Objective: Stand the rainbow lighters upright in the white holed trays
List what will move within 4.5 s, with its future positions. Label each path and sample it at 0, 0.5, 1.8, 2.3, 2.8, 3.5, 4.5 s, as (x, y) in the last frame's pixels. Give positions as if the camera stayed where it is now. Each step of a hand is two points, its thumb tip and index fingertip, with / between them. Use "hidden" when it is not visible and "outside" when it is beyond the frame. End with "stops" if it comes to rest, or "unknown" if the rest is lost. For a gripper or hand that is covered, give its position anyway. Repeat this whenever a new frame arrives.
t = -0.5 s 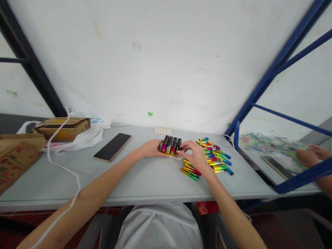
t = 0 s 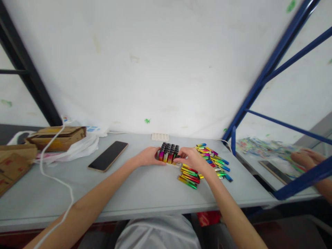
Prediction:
red-gold lighter: (189, 168) (191, 168) (185, 147) (183, 149) (182, 150) stops
green-gold lighter: (190, 174) (190, 174) (190, 174) (190, 174) (190, 174) (190, 174) (193, 147)
right hand: (172, 161)/(178, 160) (186, 165)/(188, 167) (179, 142)/(183, 151) unknown

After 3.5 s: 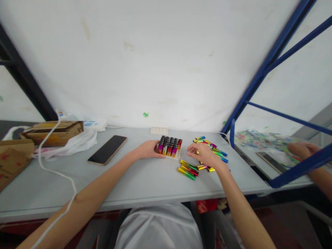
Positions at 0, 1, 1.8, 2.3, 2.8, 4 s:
green-gold lighter: (189, 165) (192, 140) (188, 142) (187, 139) (181, 145) (179, 145)
right hand: (187, 155)/(187, 154) (192, 136)/(192, 136) (183, 139)/(188, 146) (184, 137)/(181, 140) (178, 143)/(182, 148) (191, 171)/(191, 170)

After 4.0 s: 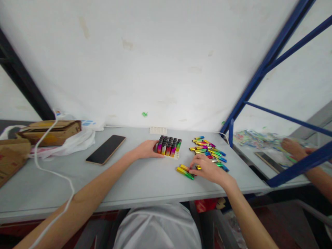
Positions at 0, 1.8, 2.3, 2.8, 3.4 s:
red-gold lighter: (188, 169) hidden (181, 146) (179, 150) (178, 149)

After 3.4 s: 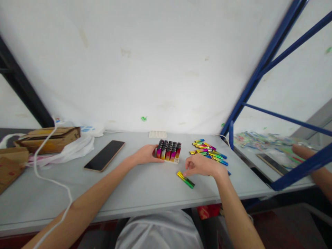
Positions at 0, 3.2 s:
green-gold lighter: (186, 180) (178, 153)
right hand: (184, 176)/(188, 173) (190, 162)/(191, 162)

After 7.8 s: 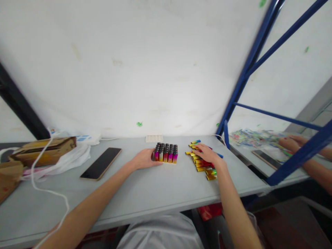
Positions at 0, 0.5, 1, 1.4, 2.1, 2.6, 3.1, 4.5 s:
white holed tray: (165, 160) (177, 147) stops
white holed tray: (154, 138) (154, 138) (153, 146) (171, 162) (172, 160) (173, 160) (174, 161) (175, 164)
purple-gold lighter: (170, 157) (181, 143) stops
purple-gold lighter: (175, 157) (184, 143) stops
purple-gold lighter: hidden hidden hidden hidden (198, 142) (181, 142) (182, 147) (170, 151)
left hand: (163, 163)/(158, 157) (174, 150)/(168, 143) (149, 156)/(151, 149) (165, 170)/(170, 159) (166, 167)/(163, 156) (167, 166)/(167, 152) (168, 169)/(166, 156) (170, 171)/(168, 158)

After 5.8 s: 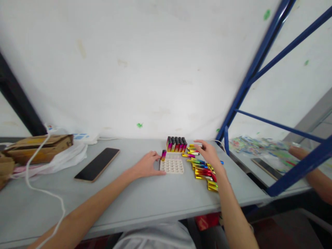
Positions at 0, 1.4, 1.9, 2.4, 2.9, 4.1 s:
silver-gold lighter: (193, 147) (176, 152) (167, 157) (164, 159) stops
blue-gold lighter: (195, 146) (195, 146) (195, 146) (195, 146) (195, 146) (199, 137)
right hand: (194, 145)/(193, 145) (176, 143)/(172, 154) (165, 156)/(165, 154) (166, 161)/(167, 164) (199, 143)/(197, 144) (200, 136)/(200, 136)

